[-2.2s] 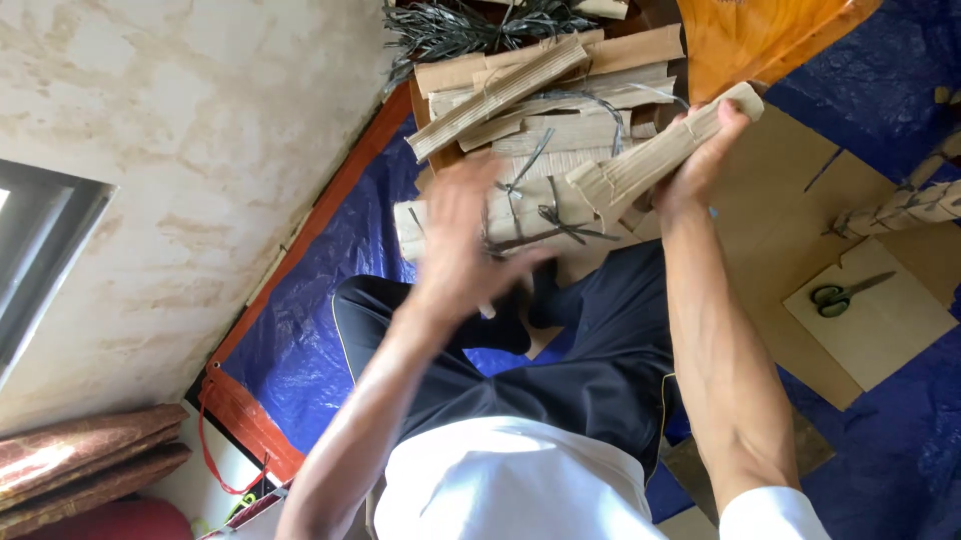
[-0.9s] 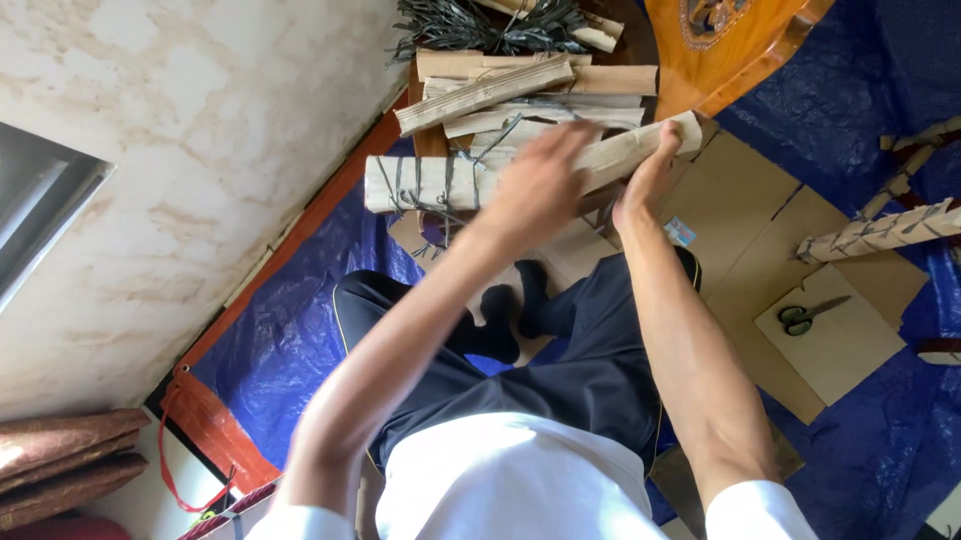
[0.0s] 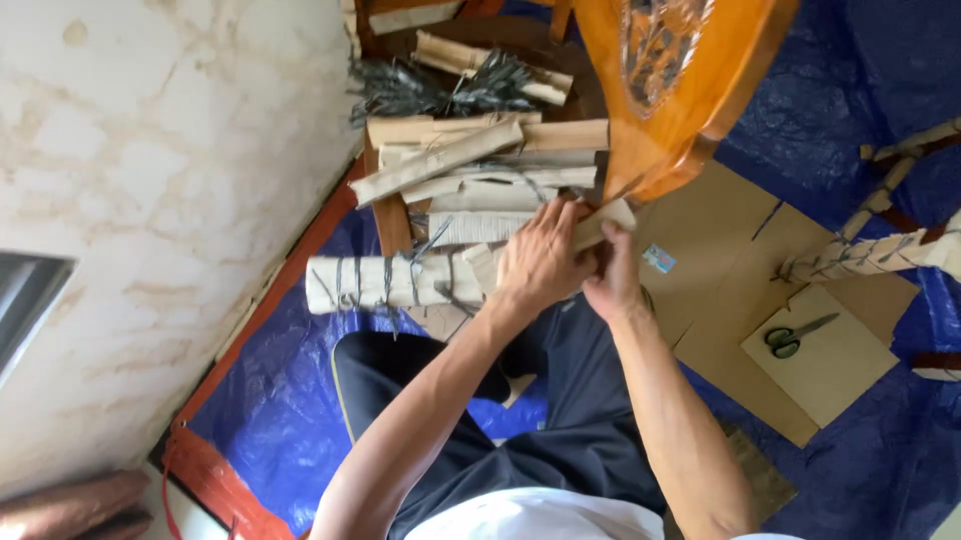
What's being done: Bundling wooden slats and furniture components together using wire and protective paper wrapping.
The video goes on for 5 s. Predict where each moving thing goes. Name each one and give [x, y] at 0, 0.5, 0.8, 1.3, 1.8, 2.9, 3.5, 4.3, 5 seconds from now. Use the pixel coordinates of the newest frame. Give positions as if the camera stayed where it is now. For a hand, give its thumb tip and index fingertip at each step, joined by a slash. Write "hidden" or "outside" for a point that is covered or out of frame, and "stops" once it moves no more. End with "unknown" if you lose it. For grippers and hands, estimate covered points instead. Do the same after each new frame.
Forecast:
folded brown cardboard wrap: [578, 237] [562, 351] [571, 392] [548, 427] [532, 412] outside [556, 416] [577, 407] [577, 407]
gray plastic tie strip: hidden [578, 203] [592, 237] [606, 231] [591, 224] [609, 251] [611, 234] [604, 241] [608, 244]
left hand: [590, 255]/[582, 202] [595, 215]/[584, 209] [595, 228]/[590, 220] [591, 235]/[586, 223] [592, 234]/[588, 218] [610, 270]/[616, 254] [593, 252]/[600, 225] [577, 261]/[600, 232] [601, 230]/[600, 230]
right hand: [611, 216]/[588, 198] [610, 232]/[603, 245] [610, 256]/[601, 269] [614, 235]/[614, 237] [609, 203]/[603, 199] [606, 248]/[606, 237] [616, 242]/[596, 241] [611, 243]/[624, 246] [610, 248]/[621, 252]

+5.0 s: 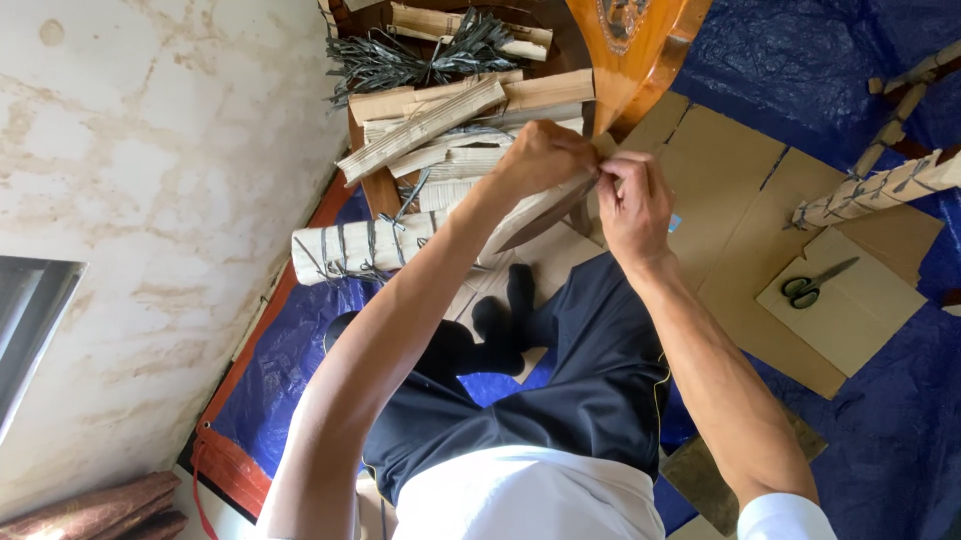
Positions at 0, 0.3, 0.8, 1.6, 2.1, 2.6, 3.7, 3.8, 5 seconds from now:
left hand: [590, 156]/[590, 158] [594, 153]/[591, 159] [594, 157]/[596, 160] [563, 108]/[566, 106] [531, 85]/[540, 111] [539, 107]/[542, 131] [584, 160]/[595, 143] [586, 164]/[596, 146] [572, 161]/[568, 135]
right hand: [600, 168]/[610, 166] [603, 164]/[613, 164] [596, 170]/[609, 168] [603, 208]/[606, 216] [595, 201]/[588, 200] [626, 181]/[620, 181] [605, 155]/[598, 162] [606, 156]/[603, 161] [605, 172]/[599, 172]

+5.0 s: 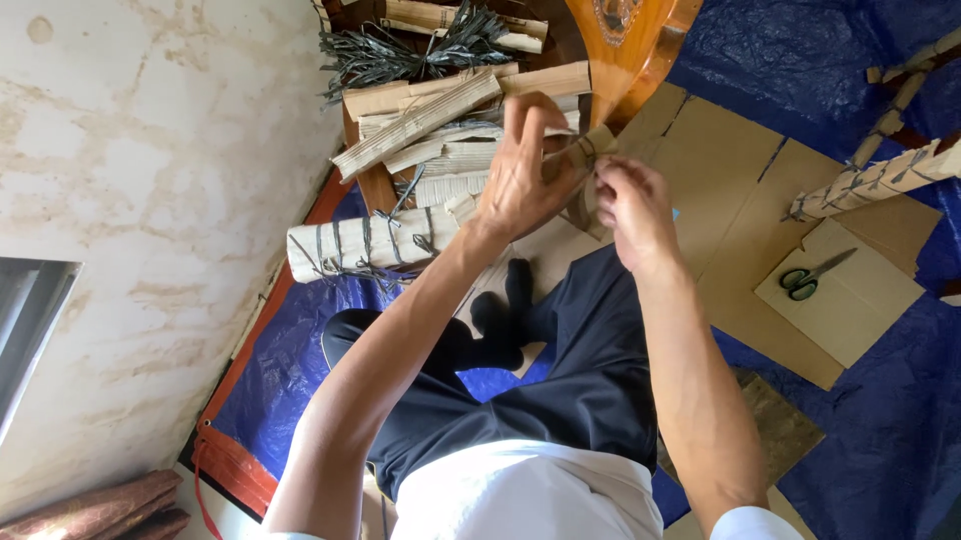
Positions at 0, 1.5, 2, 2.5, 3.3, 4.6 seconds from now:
folded brown cardboard wrap: [548, 183] [540, 187] [541, 186] [541, 188] [537, 205] [537, 205]
gray plastic tie strip: [589, 153] [585, 160] [589, 155] [595, 164] [638, 147] [638, 147]
gray plastic tie strip: [480, 123] [480, 123] [480, 123] [480, 123] [482, 101] [457, 100]
left hand: [570, 158]/[567, 132] [581, 191]/[582, 177] [579, 196]/[579, 179] [578, 195]/[578, 180] [460, 109]/[473, 98] [472, 95]/[470, 83]
right hand: [604, 169]/[597, 169] [594, 159]/[588, 154] [592, 161]/[589, 142] [628, 138]/[633, 142] [517, 98]/[525, 106] [531, 115]/[538, 115]

